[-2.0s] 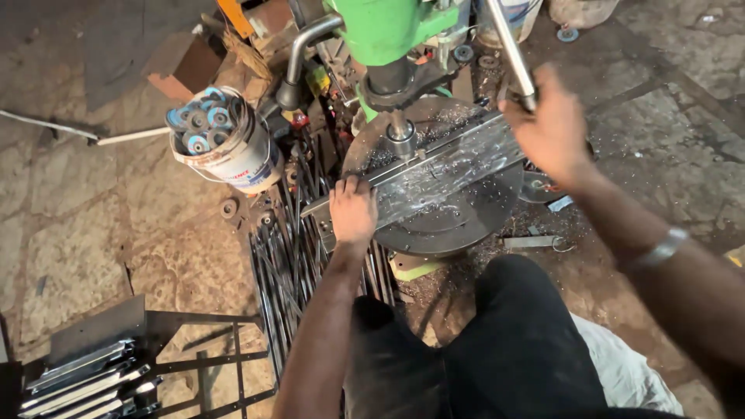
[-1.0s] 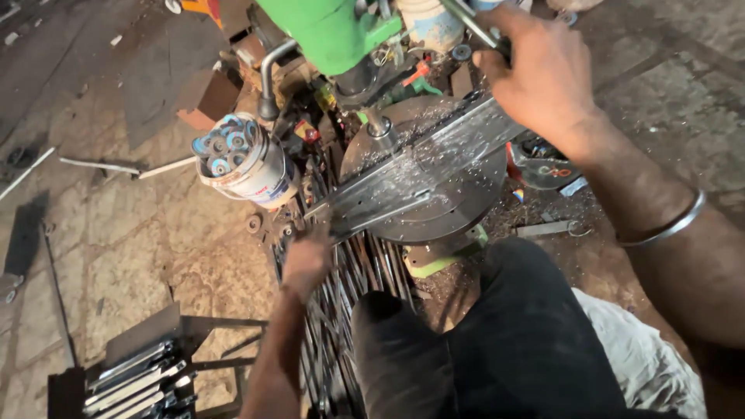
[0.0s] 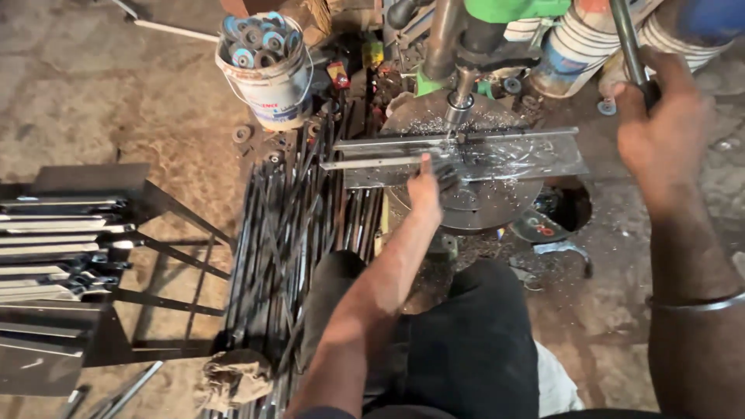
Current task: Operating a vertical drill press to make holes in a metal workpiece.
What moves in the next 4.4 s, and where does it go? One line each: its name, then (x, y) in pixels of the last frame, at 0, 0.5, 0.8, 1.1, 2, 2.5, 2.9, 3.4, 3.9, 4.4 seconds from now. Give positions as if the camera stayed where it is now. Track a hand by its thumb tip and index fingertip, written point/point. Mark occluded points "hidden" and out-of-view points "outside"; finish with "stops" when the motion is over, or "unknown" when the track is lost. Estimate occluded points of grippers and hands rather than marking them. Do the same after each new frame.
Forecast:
drill press feed lever: (629, 47) (637, 48) (640, 60) (638, 70) (635, 89) (644, 94) (654, 90) (618, 80) (620, 77) (644, 88)
short square metal tube: (382, 162) (387, 151) (388, 151) (390, 156) (396, 146) stops
left hand: (428, 159)/(436, 164) (377, 160)/(372, 150) (379, 163)/(375, 147) (379, 161)/(374, 151) (377, 159)/(381, 149) stops
right hand: (625, 90)/(644, 67) (634, 87)/(648, 59) (627, 89)/(645, 62) (625, 89)/(635, 69) (620, 106)/(634, 123) (629, 126)/(635, 125) (624, 121)/(642, 106) (597, 124)/(606, 126) (596, 117)/(614, 117) (613, 119)/(630, 114)

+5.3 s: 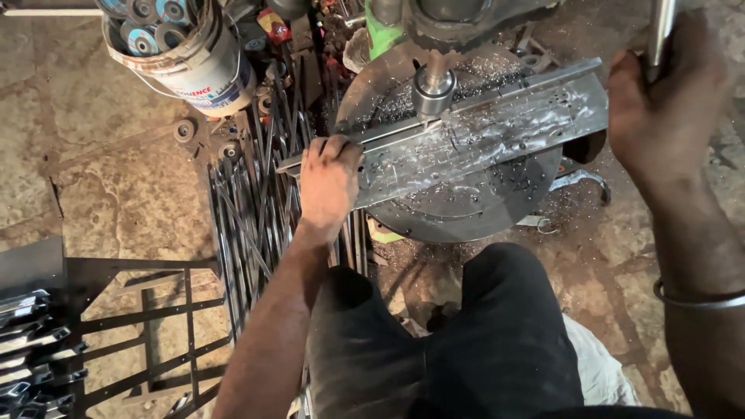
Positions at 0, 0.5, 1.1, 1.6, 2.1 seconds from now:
drill press feed lever: (661, 33) (635, 27) hidden hidden hidden
right hand: (642, 74)/(646, 70) (613, 59)/(622, 44) outside (523, 3)/outside outside

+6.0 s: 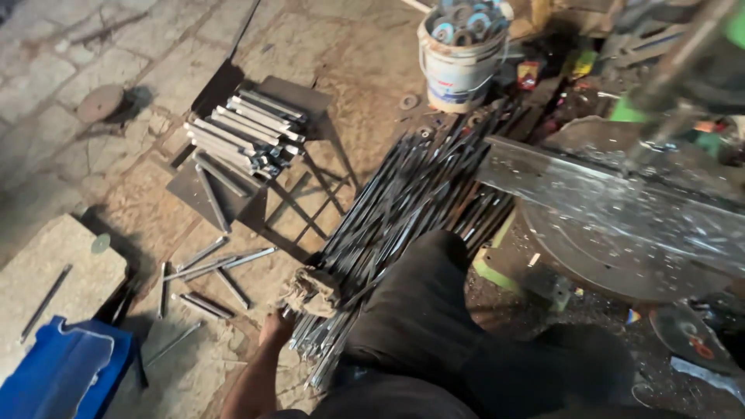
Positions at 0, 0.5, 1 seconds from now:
left hand: (294, 306)/(281, 304) (348, 249)/(343, 235) (348, 303)/(343, 299)

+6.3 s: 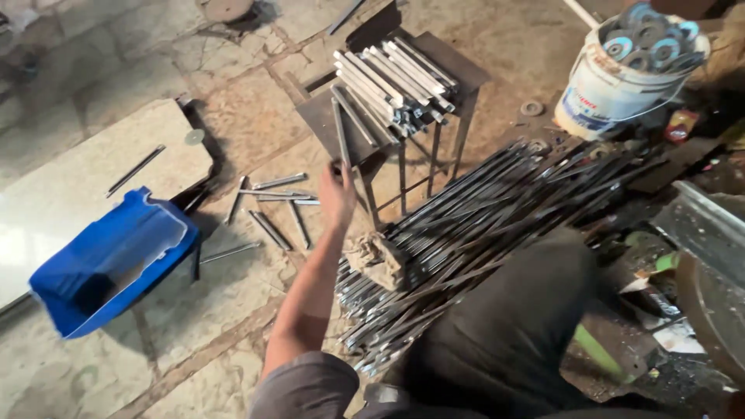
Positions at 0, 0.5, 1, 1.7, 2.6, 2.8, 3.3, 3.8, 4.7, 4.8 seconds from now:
short square metal tube: (341, 135) (441, 178) (595, 245) (687, 291) (701, 291) (702, 291) (700, 292) (702, 290) (698, 285) (696, 283)
left hand: (348, 164)/(340, 163) (324, 178)/(314, 173) (557, 239)/(568, 224) (660, 280)/(664, 267) (679, 287)/(679, 275) (681, 289)/(676, 277) (678, 291)/(681, 275) (677, 290)/(681, 275) (688, 289)/(695, 244) (687, 283)/(685, 234)

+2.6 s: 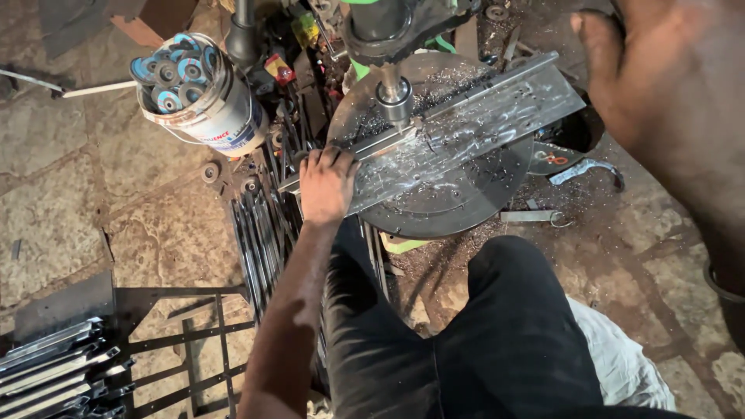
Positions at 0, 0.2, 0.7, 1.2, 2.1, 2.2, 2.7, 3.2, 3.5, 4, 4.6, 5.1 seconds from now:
drill press feed lever: hidden hidden outside outside (569, 17) (567, 14) hidden hidden hidden outside outside outside
short square metal tube: (367, 149) (366, 149) (366, 152) (363, 151) (359, 152) (358, 151) (358, 152) (356, 144) (358, 146) (358, 141) (367, 154) (386, 140)
left hand: (358, 164)/(350, 157) (359, 164)/(351, 159) (360, 168)/(350, 157) (358, 169)/(348, 158) (357, 163)/(326, 136) (352, 162)/(318, 137) (350, 160)/(320, 134) (343, 156)/(319, 132) (345, 158)/(324, 132) (345, 155)/(320, 127) (331, 179)/(321, 167) (369, 161)/(357, 148)
right hand: (601, 27)/(612, 13) (588, 21)/(607, 4) (605, 50)/(635, 21) (601, 58)/(641, 80) (544, 45)/(566, 44) (549, 49)/(559, 39) (472, 1)/outside outside outside (520, 36)/(536, 29) (647, 1)/outside outside

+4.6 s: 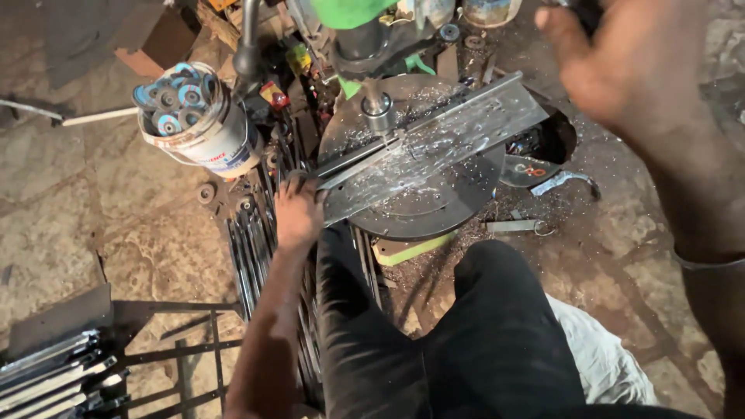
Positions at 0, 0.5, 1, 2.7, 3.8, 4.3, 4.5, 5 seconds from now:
drill press feed lever: (579, 9) (566, 6) (565, 13) hidden (518, 29) hidden hidden hidden
short square metal tube: (355, 169) (372, 156) (389, 147) (388, 154) (394, 152) (395, 141) stops
left hand: (323, 193)/(313, 182) (357, 175)/(346, 164) (356, 172)/(347, 164) (356, 179)/(346, 174) (353, 161)/(335, 139) (354, 159)/(340, 136) (351, 170)/(347, 160) (349, 175)/(347, 154)
right hand: (556, 34)/(565, 20) (559, 26)/(574, 20) (561, 39)/(579, 32) unknown

